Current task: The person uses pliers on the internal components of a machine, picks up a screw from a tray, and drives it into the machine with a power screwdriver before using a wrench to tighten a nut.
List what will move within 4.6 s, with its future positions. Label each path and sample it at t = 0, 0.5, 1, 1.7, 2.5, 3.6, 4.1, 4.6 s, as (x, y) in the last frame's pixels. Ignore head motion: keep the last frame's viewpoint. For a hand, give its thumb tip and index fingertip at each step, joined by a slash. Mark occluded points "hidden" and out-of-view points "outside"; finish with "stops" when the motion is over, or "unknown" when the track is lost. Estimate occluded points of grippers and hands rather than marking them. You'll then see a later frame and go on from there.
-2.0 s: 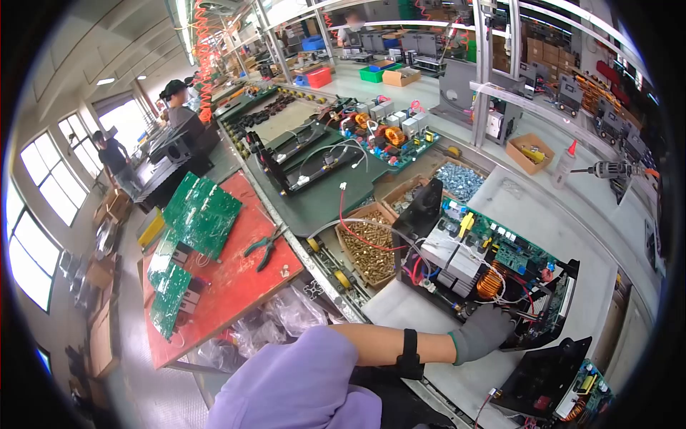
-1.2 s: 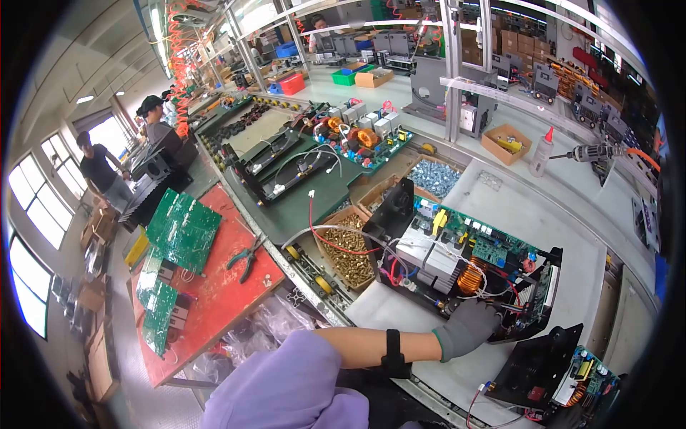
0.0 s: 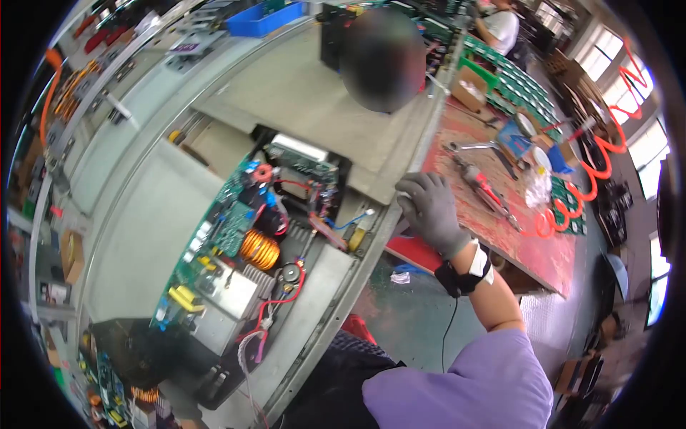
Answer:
green-handled pliers: outside outside outside (280, 398) (247, 366) (234, 365) stops
left hand: (186, 363)/(180, 357) (194, 376)/(184, 370) outside (204, 425)/(218, 421) (195, 393)/(181, 384) (190, 383)/(179, 372) (189, 383)/(181, 374) (190, 384)/(184, 378)
right hand: (403, 202)/(402, 189) (339, 231)/(338, 218) (336, 304)/(327, 291) outside (222, 409)/(195, 407) (226, 407)/(193, 407) (220, 402)/(192, 411) (246, 394)/(216, 393)

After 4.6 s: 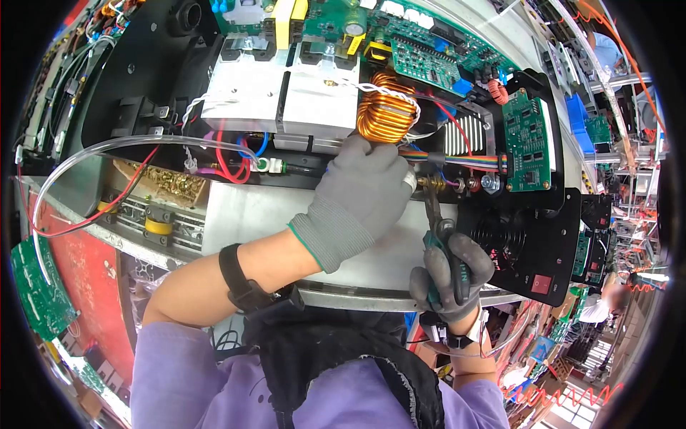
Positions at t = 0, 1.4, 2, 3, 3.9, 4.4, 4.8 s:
green-handled pliers: (441, 238) (439, 221) (446, 199) (446, 201) (439, 220) (492, 352) (528, 324)
left hand: (391, 192)/(395, 179) (395, 194)/(400, 179) (392, 186)/(393, 180) (394, 187)/(395, 181) (393, 193)/(394, 188) (359, 179)/(366, 168) (408, 325)/(428, 315)
right hand: (417, 274)/(433, 250) (435, 232)/(432, 191) (438, 213)/(440, 179) (442, 211)/(448, 165) (439, 237)/(437, 201) (483, 368)/(491, 347) (528, 334)/(537, 324)

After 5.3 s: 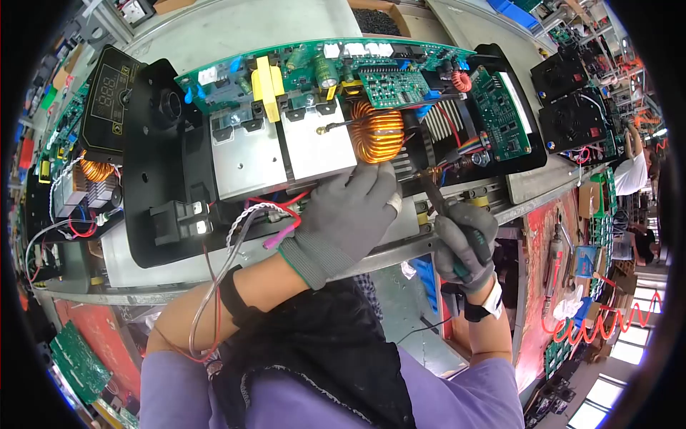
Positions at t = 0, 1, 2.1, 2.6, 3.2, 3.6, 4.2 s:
green-handled pliers: (447, 223) (461, 189) (450, 196) (452, 188) (454, 197) (456, 159) (453, 175)
left hand: (383, 205)/(395, 182) (389, 198)/(389, 189) (385, 201)/(388, 187) (386, 201)/(389, 187) (386, 195)/(388, 178) stops
right hand: (447, 234)/(442, 214) (464, 189)/(451, 154) (458, 202)/(449, 174) (456, 200)/(447, 166) (455, 216)/(446, 190) (460, 155)/(438, 123) (451, 180)/(429, 143)

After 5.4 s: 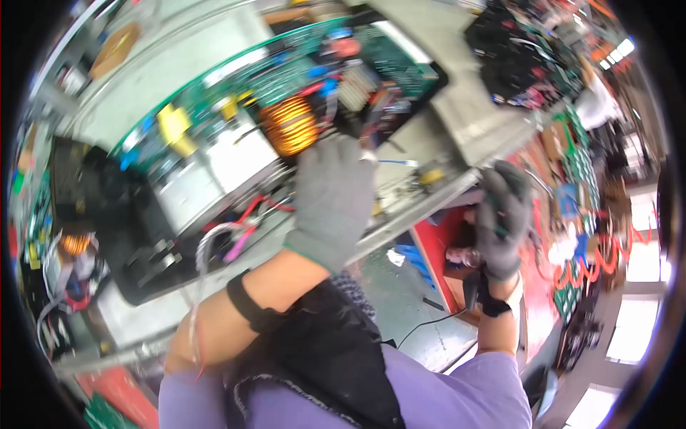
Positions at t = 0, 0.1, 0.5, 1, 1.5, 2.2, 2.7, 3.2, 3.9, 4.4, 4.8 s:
open black machine with long clear tube and white wires: (70, 257) (70, 257) (70, 257) (70, 257) (61, 258) (75, 239) (132, 180) stops
open black machine with red switch and copper coil: (252, 156) (252, 156) (252, 151) (274, 134) (386, 87) stops
red and silver power screwdriver: (532, 211) (532, 211) (532, 211) (532, 211) (532, 211) (532, 211) (532, 211) (532, 211) (532, 211) (512, 231) (486, 254)
left hand: (364, 175)/(357, 167) (373, 168)/(364, 158) (357, 145)/(351, 142) (373, 164)/(365, 156) (141, 264)/(131, 251) (157, 224)/(145, 223) (221, 221)/(220, 205) (137, 292)/(137, 283) (152, 286)/(150, 278) (139, 275)/(134, 256) (102, 298)/(99, 288)
right hand: (485, 203)/(483, 173) (486, 197)/(485, 177) (528, 171)/(534, 152) (517, 174)/(534, 151) (354, 247)/(348, 217) (255, 289)/(239, 271) (351, 216)/(352, 211) (352, 209)/(357, 206) (356, 235)/(358, 219) (526, 201)/(535, 191) (529, 213)/(540, 195)

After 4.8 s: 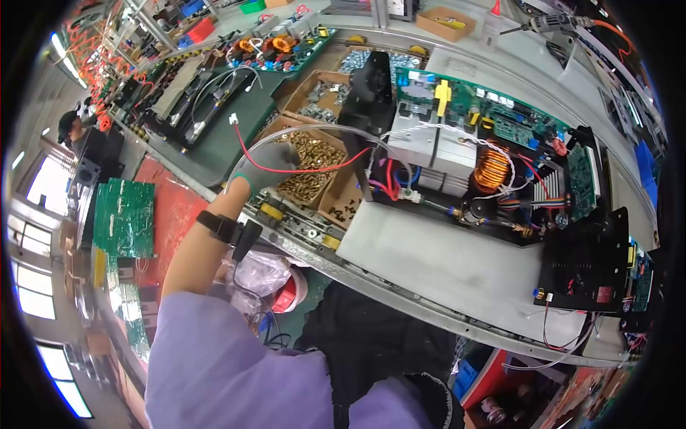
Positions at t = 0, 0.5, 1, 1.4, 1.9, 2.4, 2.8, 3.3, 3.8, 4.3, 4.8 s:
red and silver power screwdriver: (544, 411) (517, 407) (466, 346) (509, 346) (507, 349) (522, 352) (564, 339) (573, 289) (571, 278) (575, 271) (572, 249)
small brass screw: hidden hidden hidden (469, 266) (476, 262) (485, 264) (525, 230) (545, 190) hidden hidden hidden
left hand: (292, 167)/(292, 157) (294, 159)/(296, 159) (427, 245)/(437, 244) (475, 249)/(482, 242) (476, 246)/(487, 239) (484, 248)/(494, 237) (517, 209)/(512, 236) (592, 126)/(569, 105) (588, 127)/(574, 109) (597, 135)/(580, 122) (590, 130)/(575, 118)
right hand: (571, 412)/(584, 406) (511, 407)/(521, 385) (431, 378)/(457, 331) (448, 365)/(480, 327) (454, 366)/(460, 332) (470, 366)/(461, 333) (509, 341)/(494, 318) (542, 273)/(511, 274) (526, 285)/(505, 284) (532, 271)/(505, 268) (536, 250)/(514, 254)

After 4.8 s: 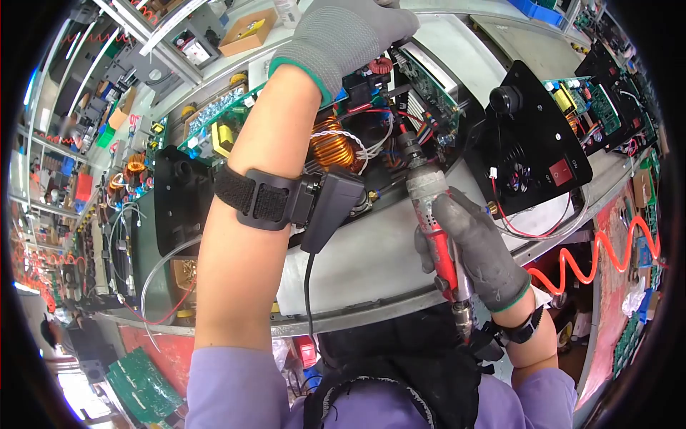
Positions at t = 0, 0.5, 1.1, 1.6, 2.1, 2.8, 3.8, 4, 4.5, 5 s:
red and silver power screwdriver: (435, 219) (434, 216) (447, 211) (452, 214) (478, 281) (464, 284) (438, 230) (435, 226) (438, 220) (440, 214)
left hand: (407, 18)/(385, 21) (405, 20)/(383, 21) (410, 17)/(385, 21) (384, 16)/(372, 16) (398, 172)/(407, 171) (400, 163)/(408, 181) (415, 20)/(377, 19) (420, 49)/(387, 15) (425, 19)/(373, 37) (432, 15)/(383, 40)
right hand: (432, 200)/(421, 211) (438, 192)/(422, 208) (451, 162)/(426, 203) (444, 174)/(434, 199) (477, 301)/(459, 254) (458, 305)/(448, 266) (437, 195)/(426, 219) (433, 192)/(421, 213) (430, 192)/(423, 206) (426, 191)/(426, 201)

